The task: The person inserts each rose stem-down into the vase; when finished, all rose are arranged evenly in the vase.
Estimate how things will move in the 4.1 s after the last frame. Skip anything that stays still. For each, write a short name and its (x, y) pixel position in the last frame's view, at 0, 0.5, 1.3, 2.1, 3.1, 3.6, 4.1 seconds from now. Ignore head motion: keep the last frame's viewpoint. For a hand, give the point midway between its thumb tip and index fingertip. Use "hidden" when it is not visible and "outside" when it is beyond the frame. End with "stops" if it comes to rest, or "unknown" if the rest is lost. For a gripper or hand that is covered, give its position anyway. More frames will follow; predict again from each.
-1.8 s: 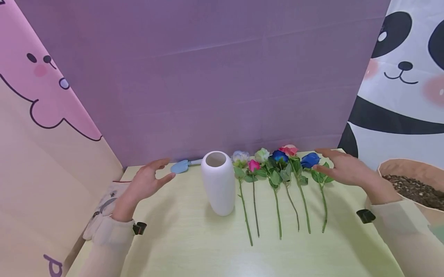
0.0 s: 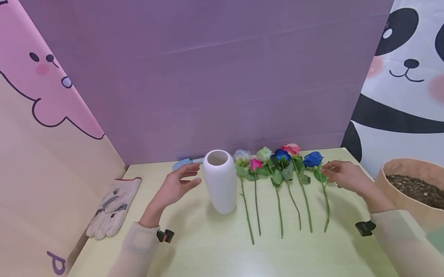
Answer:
right hand: (325, 169) (328, 171) (332, 179) (331, 185) (329, 192) (330, 189) (326, 187)

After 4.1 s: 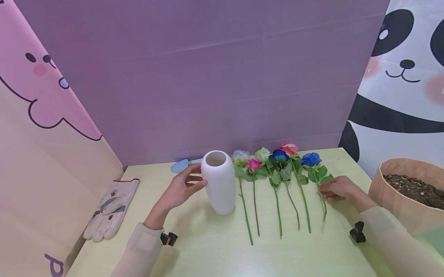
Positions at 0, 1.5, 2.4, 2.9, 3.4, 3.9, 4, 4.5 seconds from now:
solid blue rose: (317, 182) (316, 178) (312, 169) (313, 161) (308, 151) (308, 143) (307, 142) (305, 134)
right hand: (324, 187) (321, 183) (316, 173) (314, 167) (308, 159) (306, 151) (306, 150) (302, 143)

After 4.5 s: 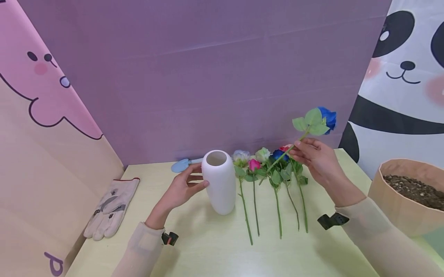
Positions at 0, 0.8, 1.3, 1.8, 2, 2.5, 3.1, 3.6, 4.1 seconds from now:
solid blue rose: (305, 135) (292, 124) (291, 123) (284, 124) (275, 126) (256, 132) (243, 136) (234, 139) (229, 143)
right hand: (302, 143) (288, 132) (285, 130) (277, 131) (271, 134) (255, 141) (244, 143) (238, 147) (234, 150)

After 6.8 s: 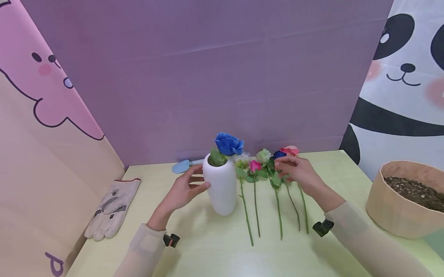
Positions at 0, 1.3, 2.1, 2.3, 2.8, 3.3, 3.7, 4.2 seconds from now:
large coral-pink rose: (300, 188) (300, 188) (300, 188) (298, 181) (298, 181) (297, 180) (296, 176) (295, 174)
right hand: (282, 162) (304, 175) (306, 184) (306, 186) (305, 187) (302, 185) (302, 181) (300, 177)

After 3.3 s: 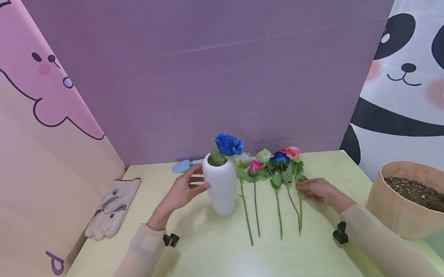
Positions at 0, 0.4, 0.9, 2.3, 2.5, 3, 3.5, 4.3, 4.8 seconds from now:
large coral-pink rose: (296, 180) (296, 176) (294, 173) (289, 154) (287, 153) (285, 149) (282, 142) (281, 131) (284, 128)
right hand: (302, 185) (302, 181) (300, 177) (293, 161) (291, 160) (289, 155) (285, 148) (282, 137) (285, 134)

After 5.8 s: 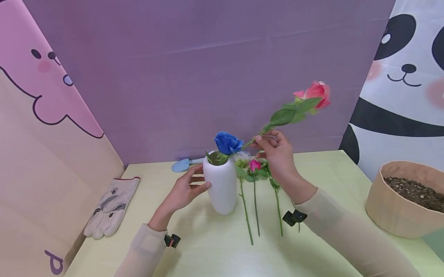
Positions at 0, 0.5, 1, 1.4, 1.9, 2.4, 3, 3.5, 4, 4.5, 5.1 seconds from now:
large coral-pink rose: (268, 129) (258, 132) (249, 130) (243, 132) (243, 131) (235, 134) (232, 135) (228, 140) stops
right hand: (266, 136) (258, 140) (252, 138) (247, 140) (248, 138) (241, 143) (240, 143) (237, 150) (244, 152) (259, 153) (274, 156)

